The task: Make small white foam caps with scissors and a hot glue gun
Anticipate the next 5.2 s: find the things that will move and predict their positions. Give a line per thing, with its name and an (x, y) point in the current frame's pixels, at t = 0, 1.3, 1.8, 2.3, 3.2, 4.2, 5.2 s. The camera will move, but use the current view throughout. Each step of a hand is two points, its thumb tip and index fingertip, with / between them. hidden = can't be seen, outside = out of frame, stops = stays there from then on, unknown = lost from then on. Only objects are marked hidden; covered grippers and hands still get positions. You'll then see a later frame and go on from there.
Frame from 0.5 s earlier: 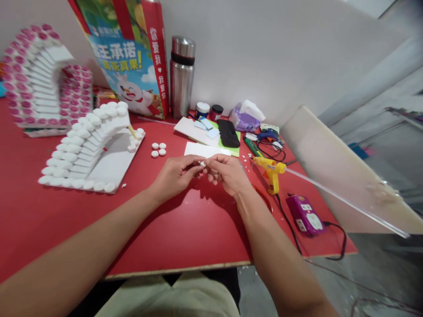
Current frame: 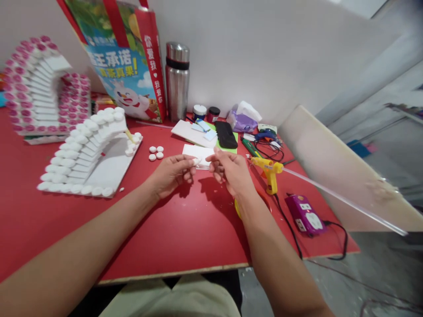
small white foam cap: (196, 162) (197, 161) (197, 163) (197, 163) (189, 154) stops
yellow hot glue gun: (270, 170) (270, 170) (270, 170) (270, 170) (249, 153) (221, 167) (222, 167)
left hand: (196, 162)/(196, 164) (199, 165)/(197, 163) (199, 164)/(196, 163) (199, 166)/(197, 164) (191, 155)/(189, 154) stops
right hand: (213, 145)/(208, 160) (205, 157)/(206, 158) unknown

